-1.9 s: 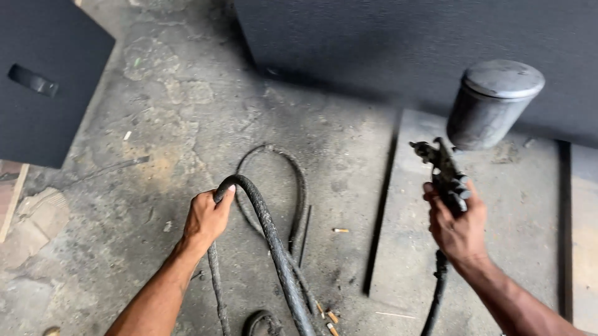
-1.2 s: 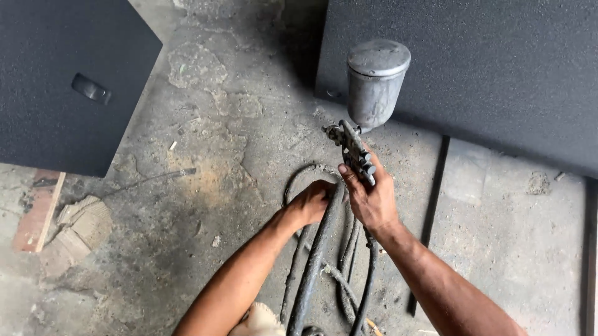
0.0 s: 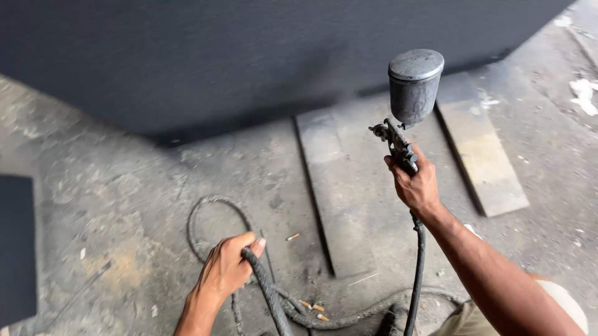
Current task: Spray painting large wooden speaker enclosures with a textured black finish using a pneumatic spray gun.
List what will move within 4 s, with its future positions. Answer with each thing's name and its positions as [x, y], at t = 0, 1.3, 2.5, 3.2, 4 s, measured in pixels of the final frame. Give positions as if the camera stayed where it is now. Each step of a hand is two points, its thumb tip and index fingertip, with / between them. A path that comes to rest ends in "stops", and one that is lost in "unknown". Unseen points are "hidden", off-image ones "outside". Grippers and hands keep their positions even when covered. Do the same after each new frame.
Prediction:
metal spray gun with paint cup: [400, 133] [473, 114] [173, 171] [176, 166] [425, 125]
paint-speckled air hose: [262, 276] [237, 286] [192, 276] [186, 275] [255, 268]
left hand: [261, 243]/[239, 253] [243, 242]/[243, 267] [213, 234]/[225, 221] [211, 229]/[213, 220] [273, 227]/[277, 219]
right hand: [389, 158]/[396, 142] [454, 139]/[468, 120] [175, 204]/[180, 180] [180, 197]/[180, 169] [407, 152]/[414, 145]

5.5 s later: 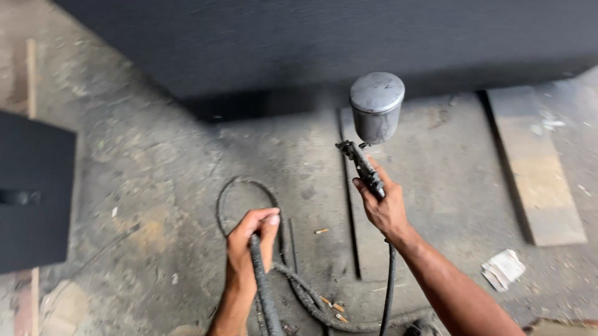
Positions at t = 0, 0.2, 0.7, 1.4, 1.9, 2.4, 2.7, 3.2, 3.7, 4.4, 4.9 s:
metal spray gun with paint cup: [363, 153] [285, 155] [228, 139] [482, 136] outside outside [539, 143] [356, 152] [572, 141] outside [489, 141]
paint-speckled air hose: [259, 267] [245, 270] [218, 267] [280, 255] [298, 252] [294, 259] [294, 264] [272, 268] [285, 254] [287, 262] [233, 272]
left hand: [274, 219]/[278, 214] [257, 221]/[263, 216] [234, 216]/[242, 212] [302, 212]/[306, 213] [319, 228]/[320, 223] [312, 230]/[311, 222] [310, 225]/[310, 217] [293, 225]/[294, 218] [307, 231]/[308, 225] [277, 230]/[275, 220] [249, 220]/[253, 214]
right hand: [357, 181]/[366, 158] [288, 182]/[293, 156] [231, 168]/[234, 137] [460, 164]/[475, 147] outside outside [518, 168]/[531, 154] [362, 186]/[366, 158] [539, 164]/[559, 150] outside [470, 169]/[492, 145]

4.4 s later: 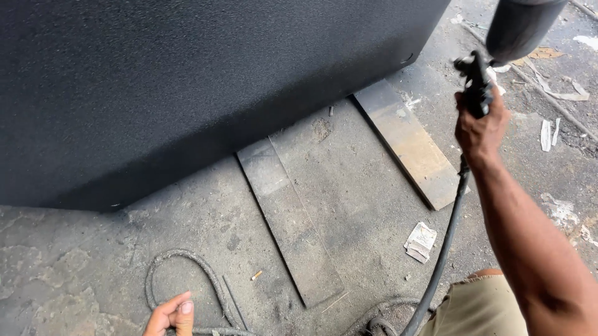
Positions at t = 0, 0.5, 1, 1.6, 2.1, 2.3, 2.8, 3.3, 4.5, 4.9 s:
metal spray gun with paint cup: [480, 69] [334, 151] [164, 223] [78, 245] [280, 175] [345, 148] [472, 89] [462, 94] [56, 260] [173, 207]
paint-speckled air hose: [211, 330] outside outside outside outside outside [203, 315] [186, 326] outside outside
left hand: [189, 304]/[188, 293] [138, 315]/[145, 305] outside/[103, 333] outside [145, 302]/[156, 294] [181, 289]/[188, 283] [223, 290]/[222, 281] [202, 295]/[201, 286] outside [95, 332]/[114, 319]
right hand: [459, 95]/[475, 86] [330, 180]/[339, 153] [173, 253]/[174, 221] [93, 274]/[90, 240] [281, 205]/[288, 173] [339, 178]/[351, 151] [451, 115]/[472, 97] [442, 120]/[457, 103] [81, 290]/[71, 256] [184, 239]/[182, 208]

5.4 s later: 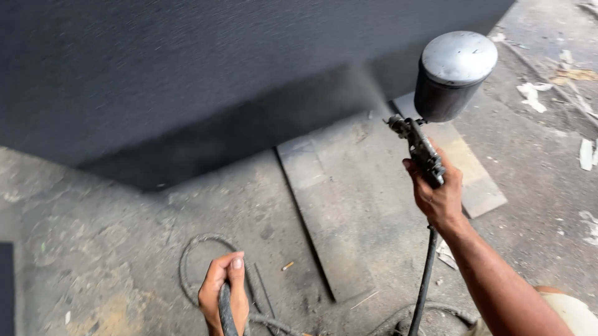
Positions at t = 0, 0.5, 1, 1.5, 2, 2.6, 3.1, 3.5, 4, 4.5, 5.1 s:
metal spray gun with paint cup: [417, 131] [552, 74] [514, 90] [336, 161] [138, 217] [240, 177] [452, 118] [588, 53] [515, 83] [277, 170] [100, 215]
paint-speckled air hose: [225, 310] [246, 294] [228, 303] [181, 335] outside outside [213, 308] [232, 287] [218, 299] [179, 329] outside
left hand: [235, 261]/[241, 256] [264, 274]/[261, 266] [240, 270]/[241, 263] [183, 274]/[190, 266] [136, 299]/[149, 289] [161, 280]/[173, 273] [223, 258]/[229, 252] [248, 261]/[247, 252] [229, 255]/[232, 250] [189, 265]/[199, 259] [159, 279]/[173, 271]
right hand: [406, 160]/[421, 139] [524, 103]/[556, 82] [492, 118]/[521, 90] [335, 194]/[344, 161] [160, 250]/[154, 214] [248, 212]/[250, 179] [435, 149]/[450, 126] [550, 86]/[586, 62] [491, 114]/[508, 94] [284, 209]/[286, 173] [121, 249]/[111, 209]

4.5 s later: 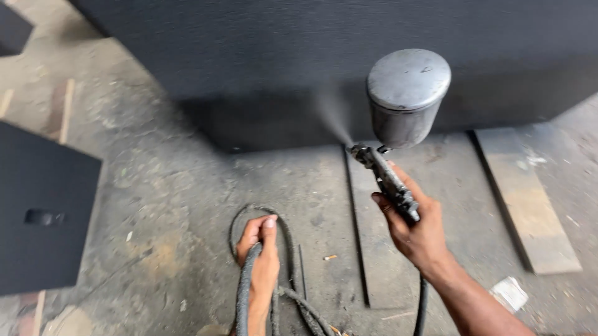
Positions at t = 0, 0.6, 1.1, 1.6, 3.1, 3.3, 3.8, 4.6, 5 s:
metal spray gun with paint cup: [379, 161] [228, 153] [439, 152] outside [273, 171] [284, 179] [312, 202] [318, 206] [326, 210]
paint-speckled air hose: [246, 274] [206, 281] [248, 268] [292, 253] [231, 278] [259, 277] [284, 275] [303, 270] [300, 273]
left hand: [267, 222]/[273, 220] [237, 226]/[247, 223] [272, 220]/[279, 219] [313, 222]/[316, 223] [261, 223]/[268, 220] [282, 223]/[280, 210] [320, 227]/[322, 225] [328, 230]/[322, 211] [332, 235]/[328, 219]
right hand: [376, 197]/[386, 166] [235, 187]/[235, 151] [424, 188]/[441, 159] outside [278, 208]/[280, 171] [281, 215]/[282, 200] [312, 239]/[308, 199] [341, 240]/[351, 227] [323, 264]/[322, 228]

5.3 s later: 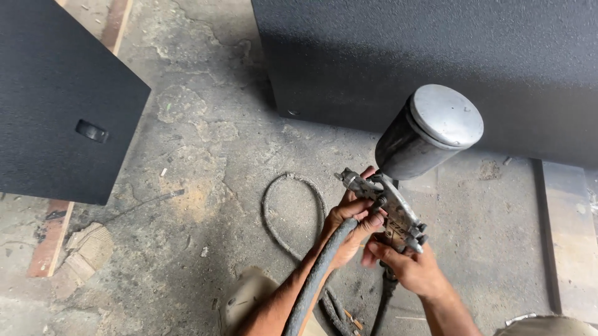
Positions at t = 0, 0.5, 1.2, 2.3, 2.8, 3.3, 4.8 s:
metal spray gun with paint cup: [389, 189] [358, 102] [348, 86] outside outside outside [434, 134]
paint-speckled air hose: [329, 248] [248, 232] [250, 226] [350, 242] [330, 231] [329, 232] [259, 246]
left hand: [381, 218]/[387, 196] [298, 191]/[303, 173] [297, 188]/[304, 177] [376, 225]/[377, 211] [327, 245]/[335, 222] [343, 224]/[343, 209] [282, 208]/[290, 199]
right hand: [374, 247]/[370, 254] [337, 140]/[350, 188] [332, 125]/[336, 142] outside outside outside [417, 170]/[428, 174]

